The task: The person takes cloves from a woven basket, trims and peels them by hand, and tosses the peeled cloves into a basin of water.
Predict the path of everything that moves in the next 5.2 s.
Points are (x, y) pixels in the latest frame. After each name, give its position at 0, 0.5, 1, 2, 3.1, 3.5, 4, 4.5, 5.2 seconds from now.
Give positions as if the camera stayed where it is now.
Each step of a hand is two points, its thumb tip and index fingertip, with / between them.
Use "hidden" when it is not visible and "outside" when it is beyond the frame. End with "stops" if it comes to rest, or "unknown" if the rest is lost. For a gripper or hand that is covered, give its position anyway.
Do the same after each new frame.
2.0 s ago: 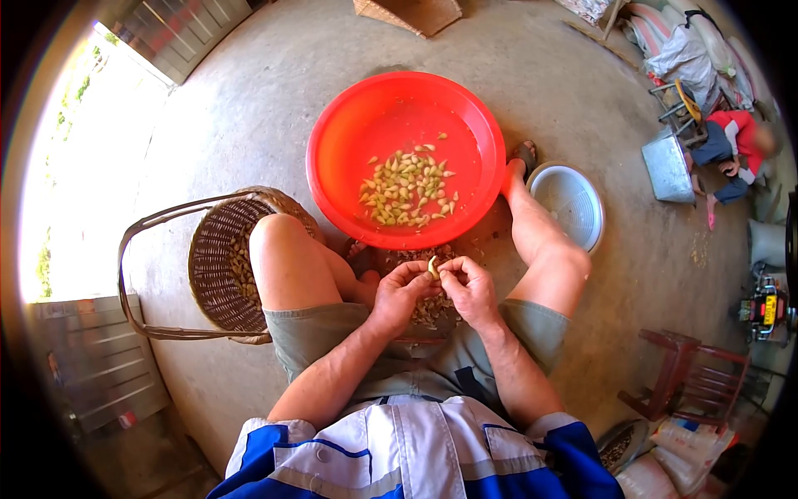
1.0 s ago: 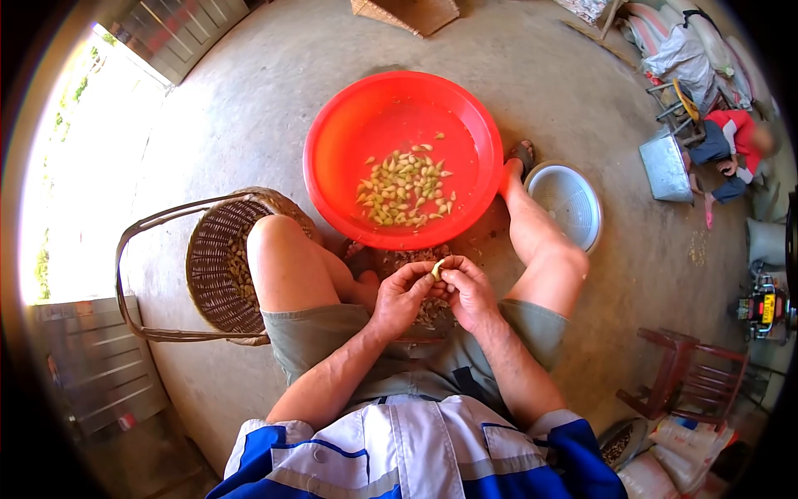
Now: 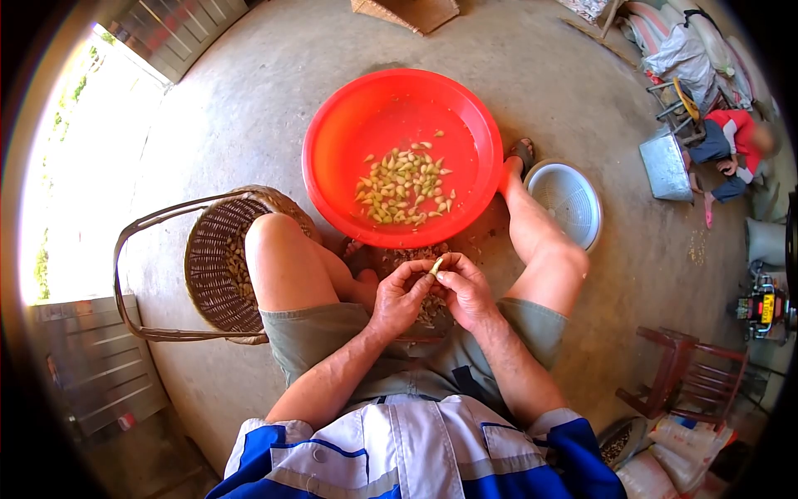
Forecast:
pale yellow-green clove: (435, 267) (431, 265) (430, 265) (428, 268) (427, 270) (432, 278) (431, 271) (432, 272) (416, 243)
left hand: (430, 276)/(434, 265) (428, 274)/(430, 263) (429, 274)/(429, 262) (417, 266)/(423, 259) (417, 267)/(423, 261) (426, 276)/(429, 269) (421, 272)/(429, 259) (425, 273)/(427, 263) (406, 244)/(403, 231)
right hand: (443, 273)/(443, 263) (441, 271)/(438, 263) (439, 270)/(441, 270) (441, 273)/(444, 264) (437, 280)/(440, 275) (444, 283)/(448, 281) (452, 266)/(452, 265) (444, 276)/(446, 272) (431, 285)/(434, 284)

